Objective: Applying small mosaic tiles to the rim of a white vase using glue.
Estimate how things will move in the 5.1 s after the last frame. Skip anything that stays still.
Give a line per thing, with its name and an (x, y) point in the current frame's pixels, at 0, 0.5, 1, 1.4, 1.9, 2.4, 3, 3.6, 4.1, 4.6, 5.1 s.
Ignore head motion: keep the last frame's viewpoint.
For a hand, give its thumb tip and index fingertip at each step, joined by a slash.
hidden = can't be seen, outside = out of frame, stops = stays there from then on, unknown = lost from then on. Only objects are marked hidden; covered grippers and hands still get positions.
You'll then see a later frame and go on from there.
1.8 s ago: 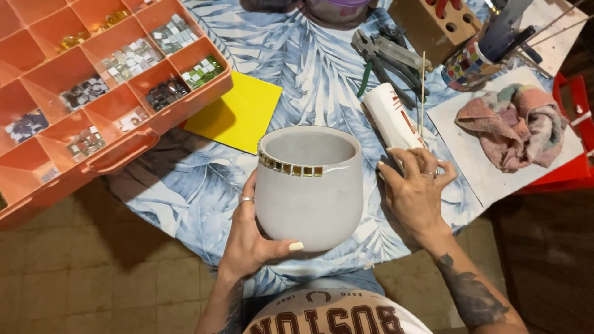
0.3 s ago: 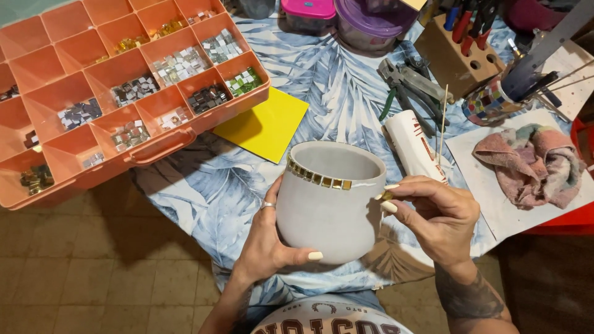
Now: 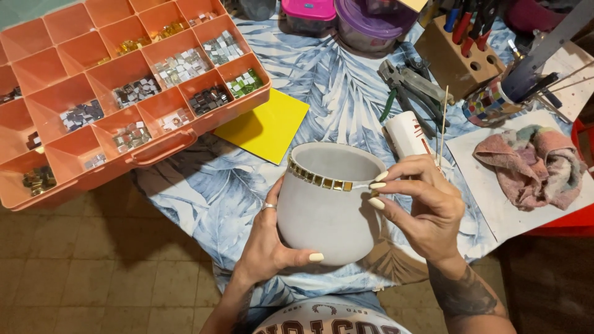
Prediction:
small gold mosaic tile: (375, 193) (356, 188) (355, 188) (356, 188) (358, 190) (357, 188) (359, 191) stops
right hand: (374, 198)/(381, 186) (359, 193)/(361, 178) (358, 194)/(360, 179) (356, 195)/(358, 182) (358, 198)/(360, 185) (388, 207)/(389, 193) (364, 198)/(366, 196) (361, 199)/(365, 195) (363, 198)/(364, 197) (377, 203)/(371, 179) (369, 195)/(363, 182)

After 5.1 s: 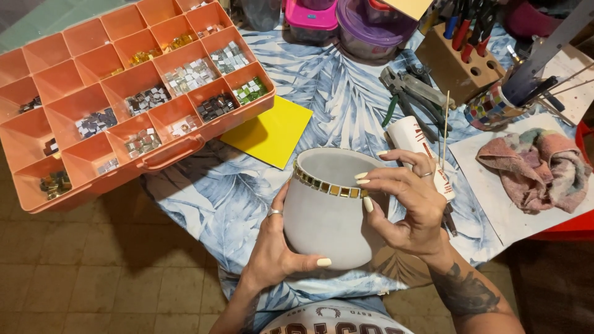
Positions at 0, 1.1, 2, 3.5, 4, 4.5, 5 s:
right hand: (372, 197)/(366, 184) (370, 198)/(364, 185) (371, 198)/(364, 185) (369, 196)/(361, 186) (371, 197)/(362, 184) (374, 214)/(370, 205) (373, 217)/(371, 203)

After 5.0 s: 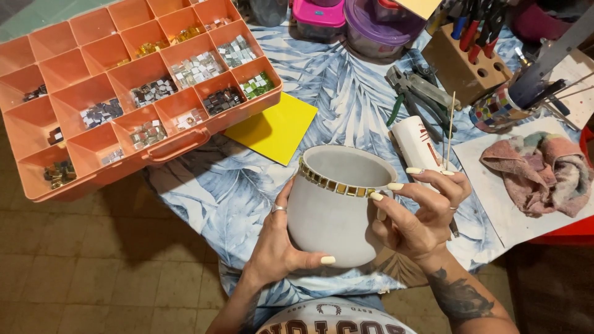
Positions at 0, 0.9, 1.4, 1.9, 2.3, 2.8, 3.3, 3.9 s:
right hand: (379, 215)/(377, 201) (390, 205)/(375, 200) (385, 207)/(376, 200) (382, 212)/(375, 199) (380, 212)/(375, 199) (378, 212)/(376, 199) (387, 213)/(383, 200) (387, 217)/(383, 200)

